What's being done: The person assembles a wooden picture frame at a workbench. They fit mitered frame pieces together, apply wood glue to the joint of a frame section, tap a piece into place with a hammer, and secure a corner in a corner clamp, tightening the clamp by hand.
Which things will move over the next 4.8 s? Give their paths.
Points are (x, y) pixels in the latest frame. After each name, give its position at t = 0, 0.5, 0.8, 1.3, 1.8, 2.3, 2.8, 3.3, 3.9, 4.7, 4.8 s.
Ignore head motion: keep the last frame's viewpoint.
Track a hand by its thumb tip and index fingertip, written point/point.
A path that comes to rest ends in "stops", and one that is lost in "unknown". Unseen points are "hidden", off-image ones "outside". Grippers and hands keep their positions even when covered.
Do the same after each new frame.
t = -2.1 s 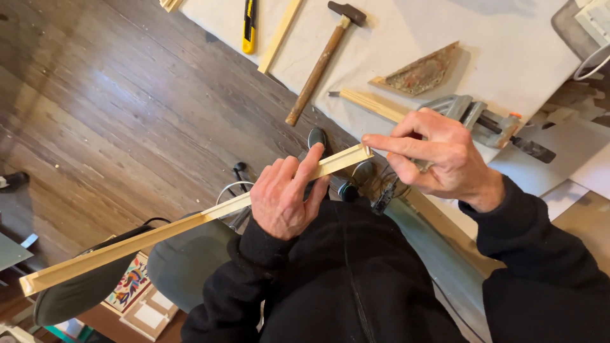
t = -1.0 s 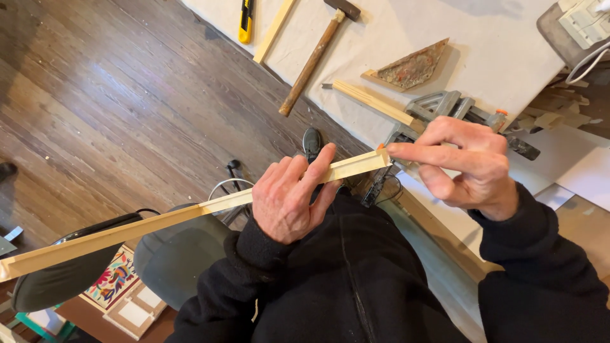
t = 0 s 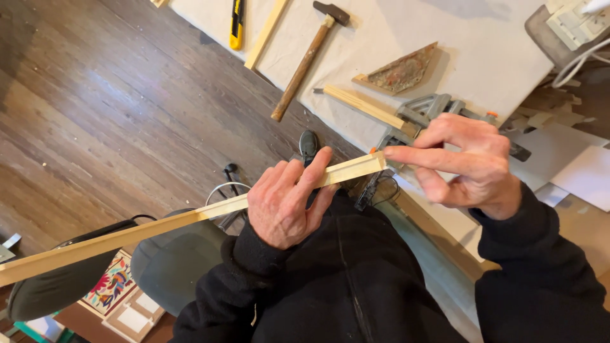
L-shaped wooden frame half: (197, 215) (196, 208) (259, 189) (273, 167) (237, 190) (234, 188) (234, 188) (233, 189) (236, 188) stops
left hand: (332, 184)/(326, 145) (323, 188)/(318, 151) (118, 276)/(186, 239) (70, 206)/(55, 141) (312, 179)/(335, 151) (310, 186)/(337, 157) (311, 191)/(337, 159) (312, 191)/(337, 160) (314, 190)/(339, 159) stops
right hand: (418, 158)/(391, 150) (442, 144)/(413, 133) (401, 110)/(409, 59) (359, 144)/(387, 66) (385, 166)/(404, 113) (409, 160)/(394, 149) (418, 161)/(400, 151) (420, 165)/(403, 151) (431, 181)/(405, 169) (435, 176)/(413, 162) (435, 177)/(411, 163)

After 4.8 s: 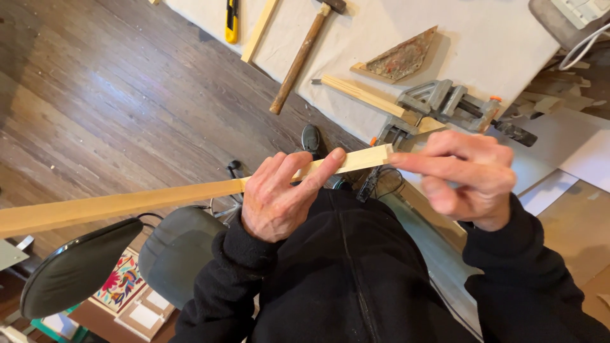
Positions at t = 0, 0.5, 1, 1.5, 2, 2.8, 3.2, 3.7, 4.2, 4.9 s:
L-shaped wooden frame half: (236, 187) (237, 186) (265, 144) (344, 123) (507, 58) (503, 34) (488, 38) stops
L-shaped wooden frame half: (260, 29) (260, 29) (260, 29) (260, 29) (260, 29) outside outside (106, 81) (148, 175) (158, 209)
left hand: (313, 186)/(338, 152) (314, 185)/(339, 151) (340, 173)/(353, 149) (389, 195)/(411, 190) (298, 13)/outside outside (230, 7)/outside (230, 90)/(212, 81) (278, 129)/(257, 119) (290, 145)/(269, 133)
right hand: (434, 164)/(408, 150) (420, 168)/(396, 154) (388, 122)/(376, 73) (368, 131)/(372, 77) (509, 61)/(570, 25) (508, 39)/(555, 2) outside outside outside outside

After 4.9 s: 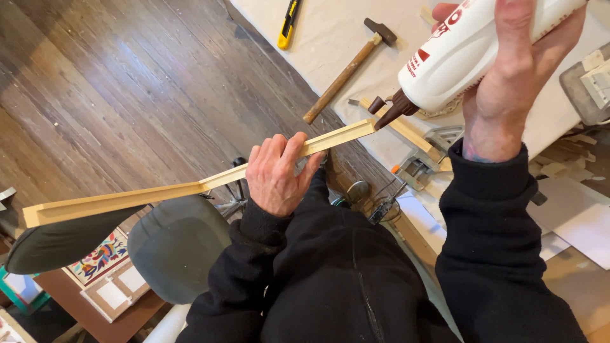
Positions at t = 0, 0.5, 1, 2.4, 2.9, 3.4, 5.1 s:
L-shaped wooden frame half: (200, 186) (200, 188) (198, 188) (231, 172) (290, 162) (290, 160) (192, 177)
white glue bottle with brown nozzle: (474, 46) (475, 48) (477, 48) (440, 35) (371, 41) (368, 37) outside
left hand: (320, 153)/(303, 136) (321, 155)/(303, 138) (322, 154)/(304, 138) (363, 157)/(349, 146) (395, 176)/(384, 174) (393, 178)/(384, 178) (317, 171)/(306, 155)
right hand: (512, 12)/outside (515, 15)/outside (519, 20)/outside (520, 11)/outside (419, 4)/(405, 1) outside outside

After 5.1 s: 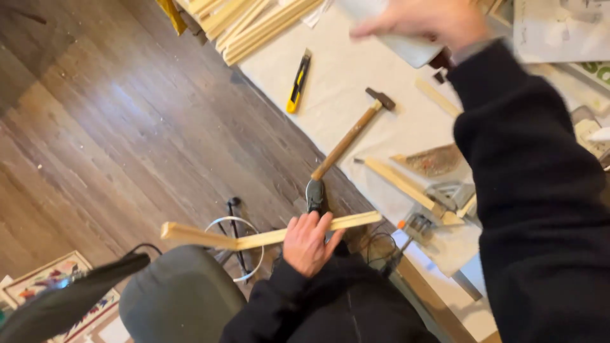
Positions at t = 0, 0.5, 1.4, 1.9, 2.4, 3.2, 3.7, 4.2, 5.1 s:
L-shaped wooden frame half: (235, 244) (193, 235) (223, 209) (257, 237) (259, 250) (262, 249) (261, 253) (262, 252) (354, 269)
white glue bottle with brown nozzle: (400, 30) outside (383, 25) stops
left hand: (341, 231)/(331, 216) (289, 216)/(279, 197) (327, 206)/(327, 179) (359, 235)/(364, 209) (369, 245)/(370, 220) (370, 246)/(372, 221) (370, 247)/(374, 221) (370, 245)/(374, 219) (205, 227)/(250, 207)
right hand: (354, 47)/(367, 17) (359, 9)/outside (427, 212)/(418, 193) (470, 250)/(461, 238) (468, 272)/(457, 244) (488, 259)/(480, 249) (482, 276)/(469, 265) (491, 271)/(470, 260) (439, 256)/(480, 190)

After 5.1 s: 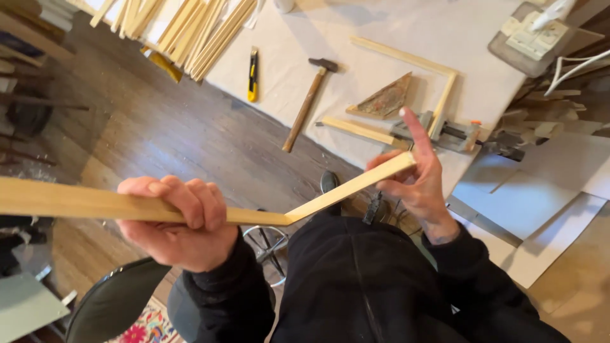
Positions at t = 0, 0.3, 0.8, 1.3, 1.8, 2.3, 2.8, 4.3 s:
L-shaped wooden frame half: (285, 219) (280, 190) (258, 222) (255, 221) (255, 221) (253, 222) (255, 221) (238, 210)
left hand: (112, 215)/(152, 189) (154, 263)/(133, 270) (323, 206)/(342, 176) (321, 207)/(341, 175) (322, 210)/(341, 178) (321, 211)/(340, 178) (322, 210)/(342, 176) (317, 192)/(330, 174)
right hand: (383, 185)/(407, 111) (373, 178)/(412, 114) (391, 190)/(398, 162) (404, 189)/(387, 177) (400, 178)/(384, 166) (401, 177)/(388, 166) (412, 192)/(390, 178) (413, 227)/(411, 217)

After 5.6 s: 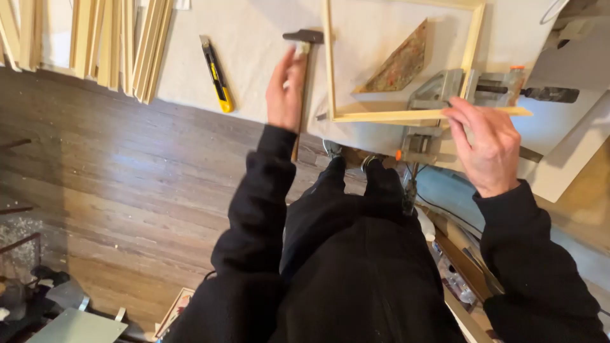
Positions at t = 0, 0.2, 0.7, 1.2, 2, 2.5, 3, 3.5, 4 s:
L-shaped wooden frame half: (477, 8) (477, 8) (477, 8) (477, 8) (480, 35) (475, 32) (471, 32) (467, 33) (476, 32)
L-shaped wooden frame half: (335, 116) (326, 112) (319, 112) (328, 111) (335, 99) stops
hammer with wooden handle: (303, 88) (297, 80) (278, 75) (276, 75) (292, 63) stops
mottled triangular block: (398, 65) (398, 65) (398, 65) (398, 65) (446, 71) (453, 73) (452, 78) (455, 76) (448, 78)
left hand: (301, 74)/(292, 48) (303, 107)/(290, 80) (278, 92)/(271, 76) (280, 83)/(270, 65) (423, 83)/(431, 53) (429, 87)/(440, 59) (429, 88)/(439, 64) (429, 89)/(440, 65) (424, 91)/(432, 68)
right hand: (449, 118)/(454, 101) (430, 113)/(431, 94) (411, 117)/(411, 97) (415, 121)/(410, 97) (470, 62)/(505, 23) (467, 57)/(500, 22) (467, 55)/(496, 23) (466, 53)/(497, 21) (475, 49)/(502, 22)

